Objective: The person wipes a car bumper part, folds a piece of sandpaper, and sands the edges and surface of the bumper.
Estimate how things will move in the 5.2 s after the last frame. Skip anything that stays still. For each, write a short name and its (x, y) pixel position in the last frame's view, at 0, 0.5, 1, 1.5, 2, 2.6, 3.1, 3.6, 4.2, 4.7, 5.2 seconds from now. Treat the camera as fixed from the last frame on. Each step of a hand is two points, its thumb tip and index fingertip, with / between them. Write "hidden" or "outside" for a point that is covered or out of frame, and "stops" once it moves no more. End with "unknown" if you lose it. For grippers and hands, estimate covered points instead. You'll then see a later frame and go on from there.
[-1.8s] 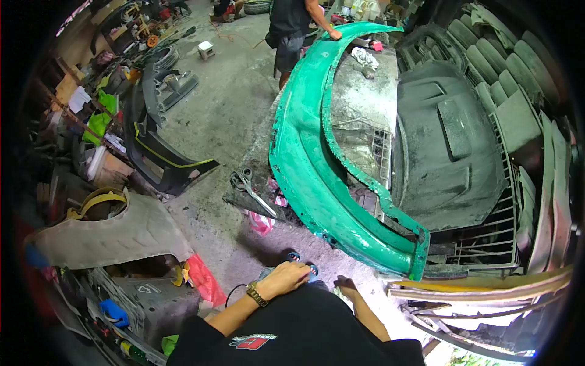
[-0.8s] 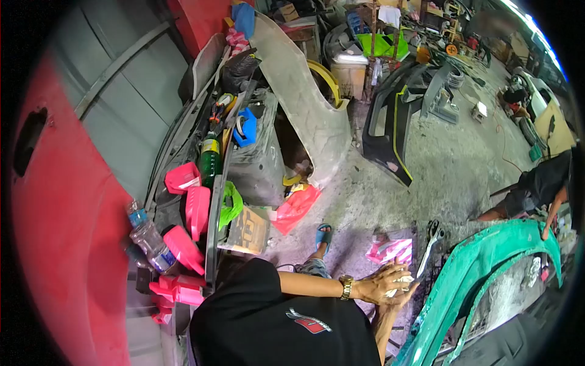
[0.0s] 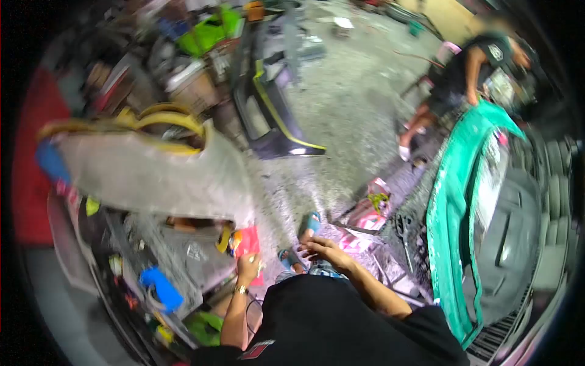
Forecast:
small white rag: (253, 261) (226, 221) (126, 236) hidden hidden hidden hidden hidden hidden hidden hidden
left hand: (260, 253)/(259, 259) (236, 216)/(231, 215) (127, 238)/(116, 237) (97, 231)/(87, 233) (99, 121)/(109, 118) outside outside/(435, 15) (459, 141)/(454, 142) (486, 154)/(486, 154) (485, 154)/(488, 156) (486, 158)/(486, 157)
right hand: (309, 243)/(301, 242) (328, 143)/(319, 147) (301, 130)/(299, 134) (268, 169)/(271, 172) (292, 181)/(292, 179) (320, 246)/(319, 249) (345, 197)/(343, 200) (330, 229)/(324, 233) (419, 197)/(414, 195) (378, 151)/(376, 148) (364, 141)/(360, 140)

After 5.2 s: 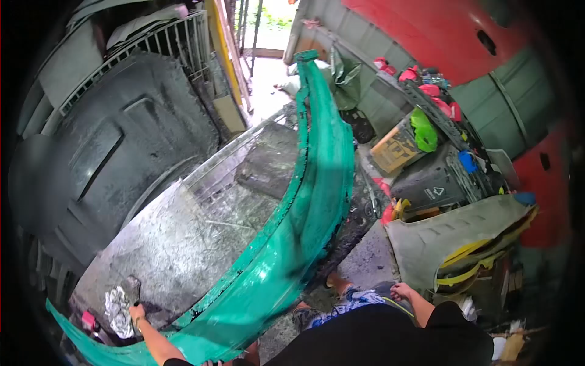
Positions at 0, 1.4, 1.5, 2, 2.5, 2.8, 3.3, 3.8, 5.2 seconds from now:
dark gray sandpaper piece: (140, 307) (446, 195) (445, 192) (426, 151) (404, 116) (386, 86) (353, 81) (330, 77) (318, 68)
green car bumper: (265, 279) (265, 279) (265, 279) (265, 279) (265, 279) (265, 279) (278, 263) (269, 286) hidden
left hand: (140, 305)/(137, 306) (445, 208)/(447, 191) (442, 202)/(447, 189) (425, 150)/(422, 149) (401, 114)/(388, 113) (373, 105)/(367, 105) (331, 147)/(323, 141) (306, 206)/(299, 221) unknown
right hand: (389, 289)/(390, 290) (447, 190)/(446, 191) (446, 187)/(445, 188) (427, 152)/(423, 146) (412, 116)/(408, 109) (390, 90)/(385, 86) (356, 79)/(350, 80) (334, 73)/(329, 77) (326, 76)/(318, 67)

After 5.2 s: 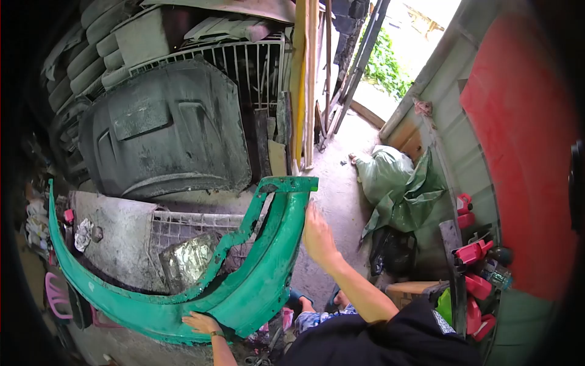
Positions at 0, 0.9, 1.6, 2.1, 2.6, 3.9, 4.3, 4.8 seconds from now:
dark gray sandpaper piece: (310, 205) (311, 198) (313, 197) (311, 199) (311, 201) (312, 197) (323, 200) (310, 206)
green car bumper: hidden (155, 317) (151, 316) (147, 316) (142, 314) (149, 316) (147, 314) (154, 315)
right hand: (311, 224)/(313, 203) (313, 217)/(316, 195) (314, 218)/(316, 198) (312, 222)/(315, 201) (312, 223)/(314, 203) (313, 216)/(317, 196) (329, 216)/(328, 197) (311, 225)/(314, 203)

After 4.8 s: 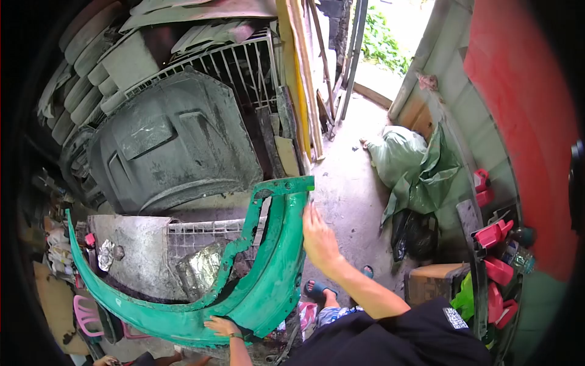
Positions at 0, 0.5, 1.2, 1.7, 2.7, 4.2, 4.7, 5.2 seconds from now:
dark gray sandpaper piece: (309, 206) (307, 206) (311, 200) (344, 235) (348, 236) (329, 210) stops
green car bumper: (178, 322) (179, 322) (177, 322) (199, 332) (226, 330) (196, 324) (200, 323) (196, 323)
left hand: (210, 315)/(204, 322) (210, 315)/(204, 322) (209, 314)/(204, 322) (236, 316)/(231, 313) (273, 296)/(269, 293) (226, 313)/(222, 322) (225, 314)/(221, 321) unknown
right hand: (312, 225)/(313, 202) (314, 225)/(311, 201) (318, 221)/(313, 199) (358, 232)/(349, 229) (346, 241)/(341, 239) (331, 218)/(326, 210) (330, 209)/(323, 202) (331, 205)/(324, 204)

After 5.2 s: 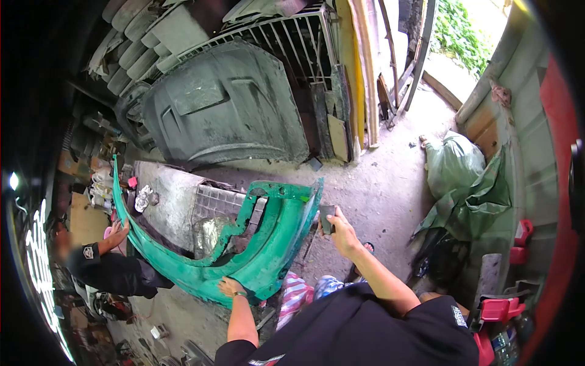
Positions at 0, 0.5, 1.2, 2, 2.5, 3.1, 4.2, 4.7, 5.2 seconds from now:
dark gray sandpaper piece: (327, 218) (323, 213) (306, 222) (307, 218) (327, 209) (309, 211) (312, 207) (311, 210) (311, 217)
right hand: (331, 218)/(326, 213) (320, 214)/(323, 211) (311, 215)/(309, 224) (311, 211)/(310, 218) (327, 204)/(326, 210) (315, 203)/(315, 209) (311, 213)/(317, 208) (309, 216)/(313, 214) (310, 218)/(315, 219)

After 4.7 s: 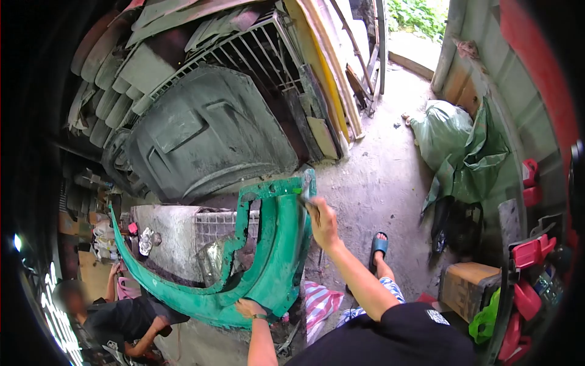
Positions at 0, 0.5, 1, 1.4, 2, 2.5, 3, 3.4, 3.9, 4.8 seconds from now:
right hand: (307, 211)/(311, 208) (309, 212)/(314, 212) (312, 192)/(313, 201) (304, 205)/(306, 212) (321, 213)/(319, 202) (311, 216)/(309, 207) (309, 209)/(308, 201) (311, 214)/(310, 206) (313, 217)/(312, 210) (311, 207)/(309, 198)

